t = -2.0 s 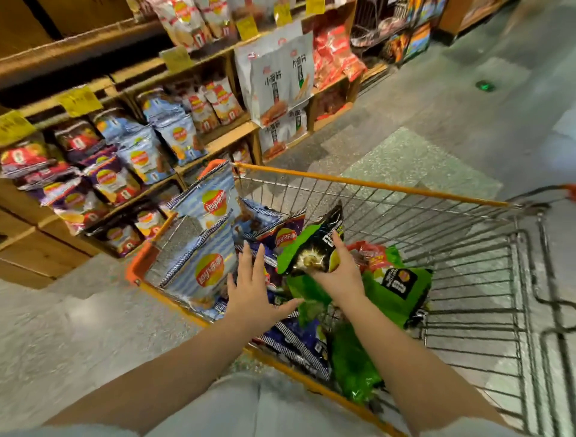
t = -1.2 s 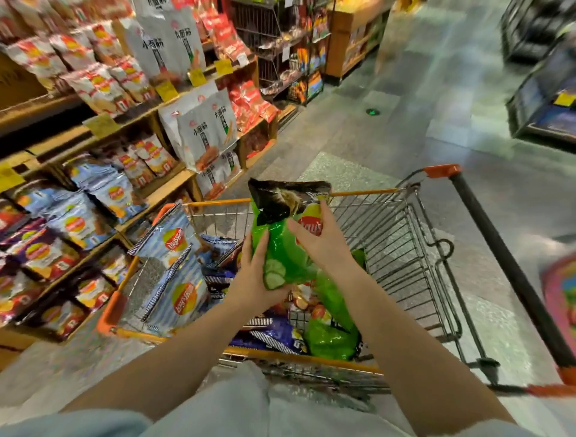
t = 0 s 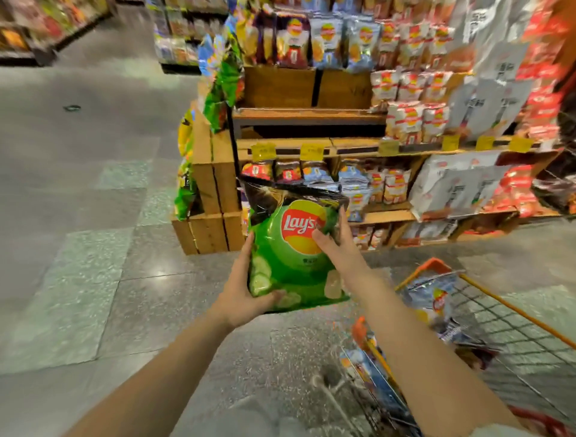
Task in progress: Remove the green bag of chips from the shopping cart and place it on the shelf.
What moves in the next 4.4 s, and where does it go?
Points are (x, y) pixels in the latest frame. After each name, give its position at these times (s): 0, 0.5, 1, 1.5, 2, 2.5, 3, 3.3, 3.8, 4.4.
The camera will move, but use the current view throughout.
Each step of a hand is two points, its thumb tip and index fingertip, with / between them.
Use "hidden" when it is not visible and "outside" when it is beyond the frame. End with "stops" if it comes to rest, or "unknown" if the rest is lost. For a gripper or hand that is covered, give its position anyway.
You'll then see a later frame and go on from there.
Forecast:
green Lay's chip bag: (295, 245) (189, 189) (104, 116) (59, 109) (95, 88) (178, 98) (207, 104) (215, 110) (222, 122) (226, 117)
left hand: (286, 291)/(255, 232) (177, 224)/(144, 178) (91, 143)/(55, 101) (34, 122)/(19, 92) (69, 94)/(74, 72) (160, 98)/(169, 83) (192, 104)/(208, 95) (204, 111)/(218, 101) (209, 121)/(222, 113) (211, 122)/(225, 107)
right hand: (311, 230)/(338, 204) (194, 170)/(223, 147) (101, 97)/(140, 86) (61, 96)/(96, 80) (90, 75)/(135, 72) (177, 87)/(206, 92) (205, 99)/(225, 98) (212, 104)/(229, 106) (214, 122)/(234, 124) (209, 127)/(222, 115)

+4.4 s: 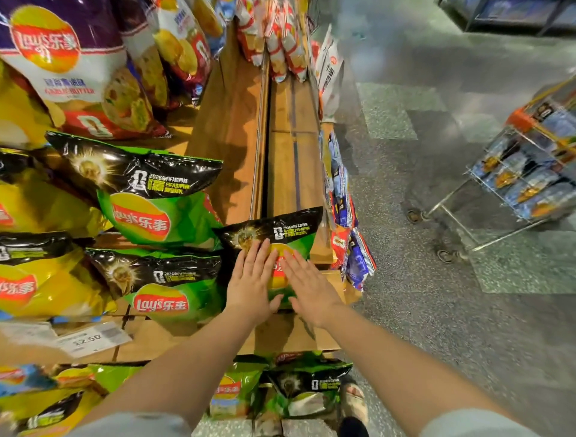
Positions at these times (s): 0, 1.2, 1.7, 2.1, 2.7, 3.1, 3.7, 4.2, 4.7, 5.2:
green Lay's chip bag: (275, 252) (296, 273) stops
left hand: (286, 287)/(270, 243) outside/(574, 278) outside outside outside outside outside outside outside outside
right hand: (288, 294)/(284, 255) outside outside outside outside outside outside outside outside outside

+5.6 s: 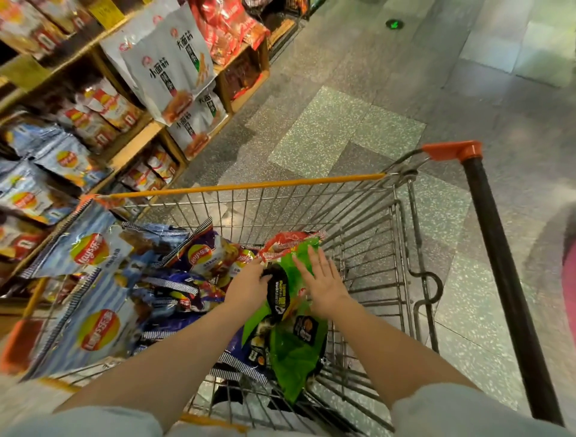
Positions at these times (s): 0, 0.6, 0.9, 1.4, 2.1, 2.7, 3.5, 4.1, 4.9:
green Lay's chip bag: (284, 287) (251, 252) (243, 256) (198, 248) outside outside hidden outside outside
left hand: (268, 271)/(265, 267) (251, 232)/(256, 223) (202, 276)/(152, 220) (180, 322)/(118, 240) outside unknown
right hand: (307, 295)/(297, 252) (264, 274)/(280, 228) (255, 275)/(269, 245) (210, 242)/(238, 204) outside outside outside outside outside

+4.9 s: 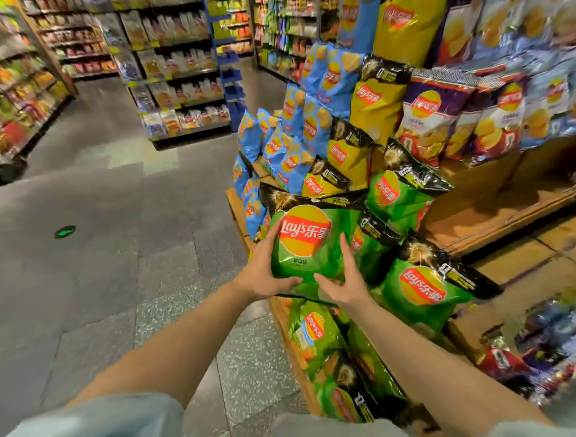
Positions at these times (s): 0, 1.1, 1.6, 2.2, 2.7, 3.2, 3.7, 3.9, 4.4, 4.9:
green Lay's chip bag: (308, 241) (333, 225) (336, 240) (335, 252) (337, 248) (340, 251) (336, 244) stops
left hand: (305, 278)/(282, 216) (314, 238)/(319, 189) (316, 244)/(329, 209) (314, 256)/(324, 233) (321, 261)/(324, 254) (323, 259)/(322, 237) (309, 260)/(312, 246) (304, 264)/(315, 253) (337, 298)/(358, 287) outside
right hand: (310, 273)/(336, 231) (312, 254)/(355, 237) (317, 264)/(360, 253) (322, 265)/(365, 282) (320, 259)/(357, 275) (327, 260)/(354, 282) (321, 257)/(351, 275) (308, 256)/(343, 264) (343, 297)/(380, 304) outside

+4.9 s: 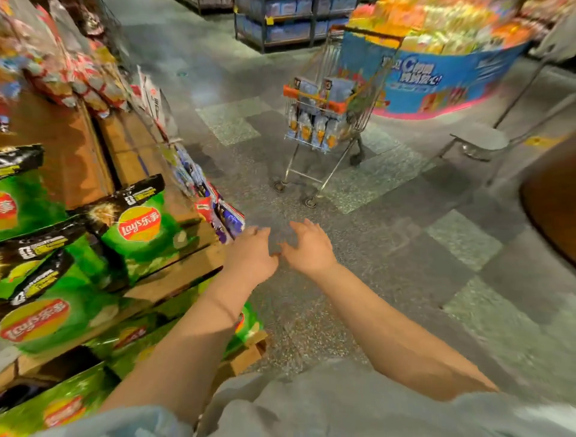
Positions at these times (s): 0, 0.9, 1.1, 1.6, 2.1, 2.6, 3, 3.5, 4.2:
left hand: (277, 251)/(267, 225) (356, 162)/(348, 144) (363, 147)/(359, 132) (378, 131)/(371, 119) (402, 94)/(394, 81) (394, 74)/(388, 64) (380, 51)/(378, 40) (361, 47)/(356, 38) (354, 60)/(345, 50)
right hand: (279, 243)/(287, 227) (357, 167)/(359, 157) (365, 150)/(366, 142) (380, 130)/(380, 124) (403, 91)/(401, 85) (396, 73)/(393, 69) (381, 52)/(379, 45) (360, 49)/(356, 44) (353, 63)/(344, 53)

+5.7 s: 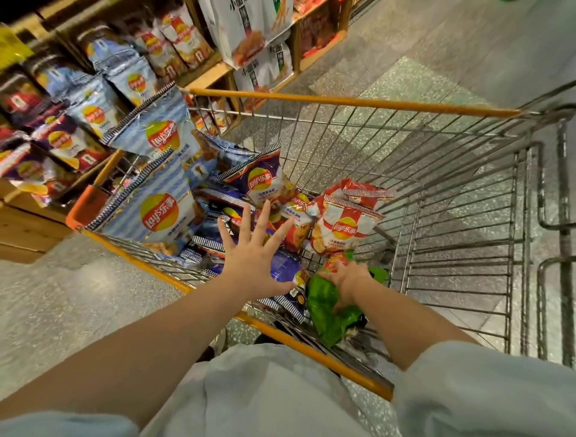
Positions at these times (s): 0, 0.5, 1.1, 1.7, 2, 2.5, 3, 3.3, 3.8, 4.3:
green Lay's chip bag: (337, 302) (342, 304) (357, 311) (338, 302) (325, 288) (291, 205) (289, 199) (247, 197) outside outside
left hand: (299, 281)/(290, 214) (303, 296)/(296, 229) (289, 312)/(300, 226) (283, 325)/(305, 225) (269, 306)/(292, 233) (265, 236)/(261, 208) (269, 232)/(243, 172) (231, 247)/(172, 167) outside outside
right hand: (330, 313)/(319, 267) (334, 302)/(327, 274) (358, 292)/(357, 262) (345, 273)/(354, 257) (433, 183)/(371, 222) (332, 240)/(385, 208) (292, 255)/(370, 187) (267, 253)/(340, 173) outside/(28, 145) outside

